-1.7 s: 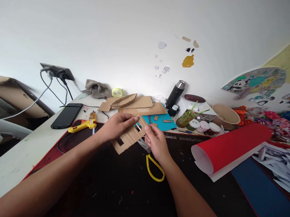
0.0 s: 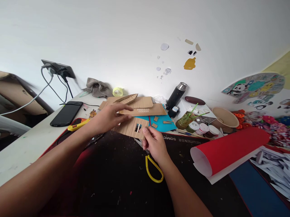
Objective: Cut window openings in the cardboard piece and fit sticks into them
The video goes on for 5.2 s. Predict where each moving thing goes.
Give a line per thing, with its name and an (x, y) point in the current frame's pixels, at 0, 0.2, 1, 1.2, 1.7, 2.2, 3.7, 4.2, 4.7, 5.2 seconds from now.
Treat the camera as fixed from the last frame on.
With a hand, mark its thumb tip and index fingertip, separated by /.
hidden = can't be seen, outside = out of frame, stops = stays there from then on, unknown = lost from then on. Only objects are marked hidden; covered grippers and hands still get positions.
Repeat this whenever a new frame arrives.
cardboard piece with two window openings: (130, 126) (138, 120) (139, 112) (138, 113) (140, 115) (140, 117) stops
small pale wooden stick: (138, 128) (144, 123) (142, 120) (140, 123) (140, 125) (140, 127) stops
left hand: (133, 114)/(133, 111) (135, 117)/(127, 127) (136, 112)/(133, 120) (136, 113)/(132, 121) (137, 113)/(131, 122) (138, 115)/(131, 124) stops
right hand: (143, 126)/(139, 134) (149, 123)/(144, 130) (145, 125)/(142, 136) (148, 124)/(145, 134) (146, 125)/(144, 134) (146, 125)/(140, 131) (143, 127)/(138, 131) (145, 126)/(141, 134) (145, 127)/(139, 133) (145, 126)/(138, 132)

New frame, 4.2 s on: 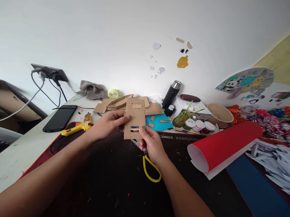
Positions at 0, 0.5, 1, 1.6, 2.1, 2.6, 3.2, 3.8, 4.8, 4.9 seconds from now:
small pale wooden stick: (135, 130) (135, 129) (134, 129) (135, 128) (135, 129) (134, 129) (134, 128) (134, 126) (143, 126) (144, 125)
left hand: (133, 116)/(126, 126) (133, 116)/(126, 125) (132, 116)/(125, 125) (132, 116)/(125, 125) (133, 116)/(125, 125) (133, 116)/(126, 125) (132, 115)/(127, 124) (131, 114)/(127, 122) (128, 112)/(124, 120) (128, 113)/(123, 120)
right hand: (140, 126)/(136, 135) (140, 127)/(135, 134) (140, 126)/(134, 132) (140, 126)/(133, 131) (140, 126)/(133, 131) (140, 126)/(134, 132) (140, 126)/(134, 132) (138, 127)/(140, 137) (143, 124)/(141, 129) (144, 124)/(142, 127)

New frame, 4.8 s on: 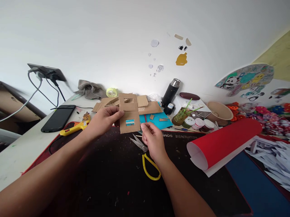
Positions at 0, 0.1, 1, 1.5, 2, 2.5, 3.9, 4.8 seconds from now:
cardboard piece with two window openings: (129, 113) (129, 113) (134, 123) (121, 132) (120, 133) (120, 134) (120, 134) (111, 126)
small pale wooden stick: (142, 125) (143, 124) (130, 134) (148, 120) (149, 120) (147, 121) (141, 125) (141, 137)
left hand: (126, 111)/(122, 119) (127, 112)/(122, 119) (131, 122)/(122, 129) (121, 130)/(110, 133) (134, 132)/(133, 133) (137, 131)/(138, 133) (125, 118)/(124, 116) (118, 121)/(118, 120)
right hand: (142, 123)/(140, 127) (142, 123)/(141, 126) (133, 133)/(131, 135) (147, 121)/(147, 123) (147, 120)/(148, 122) (146, 121)/(146, 123) (141, 125)/(141, 128) (143, 133)/(142, 133)

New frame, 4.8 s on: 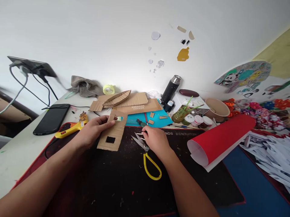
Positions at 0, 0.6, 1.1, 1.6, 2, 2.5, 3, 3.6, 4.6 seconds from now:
cardboard piece with two window openings: (113, 130) (109, 131) (109, 143) (112, 144) (112, 145) (113, 146) (114, 145) (117, 137) (124, 139)
small pale wooden stick: (142, 136) (134, 129) (125, 122) (128, 127) (127, 128) (125, 131) (124, 131) (123, 126) (127, 125)
left hand: (118, 121)/(118, 120) (119, 122)/(119, 121) (125, 131)/(126, 124) (126, 133)/(129, 129) (126, 135)/(129, 131) (127, 132)/(126, 134) (126, 129)/(123, 133) (121, 122)/(122, 122) (125, 125)/(126, 124)
right hand: (144, 132)/(143, 132) (142, 134)/(142, 136) (128, 124)/(128, 126) (129, 129)/(130, 131) (129, 130)/(130, 132) (128, 133)/(128, 133) (128, 131)/(128, 133) (131, 124)/(133, 126) (132, 127)/(131, 129)

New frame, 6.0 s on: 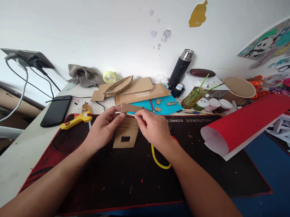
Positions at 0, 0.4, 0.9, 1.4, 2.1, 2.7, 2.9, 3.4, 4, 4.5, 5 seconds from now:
cardboard piece with two window openings: (127, 127) (127, 127) (127, 127) (126, 131) (121, 126) (122, 126) (122, 128) (123, 129) (124, 129) (125, 129) (125, 131)
left hand: (129, 114)/(128, 112) (129, 113)/(128, 112) (130, 113)/(128, 112) (132, 115)/(126, 114) (125, 112)/(120, 109) (127, 114)/(121, 112) (129, 115)/(123, 113) (130, 115)/(123, 113) (131, 114)/(126, 111) (127, 117)/(130, 114) (129, 118)/(131, 118)
right hand: (136, 114)/(136, 118) (136, 115)/(136, 118) (136, 114)/(136, 118) (133, 117)/(134, 120) (137, 110)/(138, 113) (130, 116)/(133, 119) (131, 117)/(134, 121) (132, 118)/(136, 123) (132, 117)/(137, 123) (132, 118)/(132, 121) (131, 120)/(135, 123)

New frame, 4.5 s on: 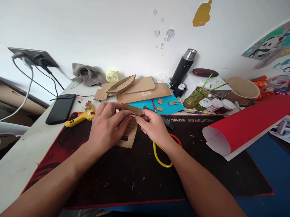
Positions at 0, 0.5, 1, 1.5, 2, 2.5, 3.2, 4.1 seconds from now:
cardboard piece with two window openings: (128, 128) (128, 130) (127, 131) (127, 131) (127, 124) (123, 125) stops
small pale wooden stick: (133, 116) hidden hidden hidden (118, 105) (119, 106) (126, 110) (130, 96)
scissors with yellow and red handles: (156, 139) (156, 139) (156, 139) (156, 139) (156, 139) (156, 139) (157, 139) (154, 109)
left hand: (129, 116)/(132, 113) (132, 117)/(134, 117) (131, 118)/(132, 116) (130, 116)/(131, 115) (116, 106)/(118, 106) (120, 106)/(120, 109) (127, 112)/(126, 114) (130, 96)/(129, 98)
right hand: (134, 116)/(135, 119) (133, 119)/(138, 122) (133, 118)/(137, 123) (134, 117)/(137, 123) (135, 112)/(137, 117) (141, 104)/(139, 102) (164, 152)/(161, 139) (156, 115)/(149, 114)

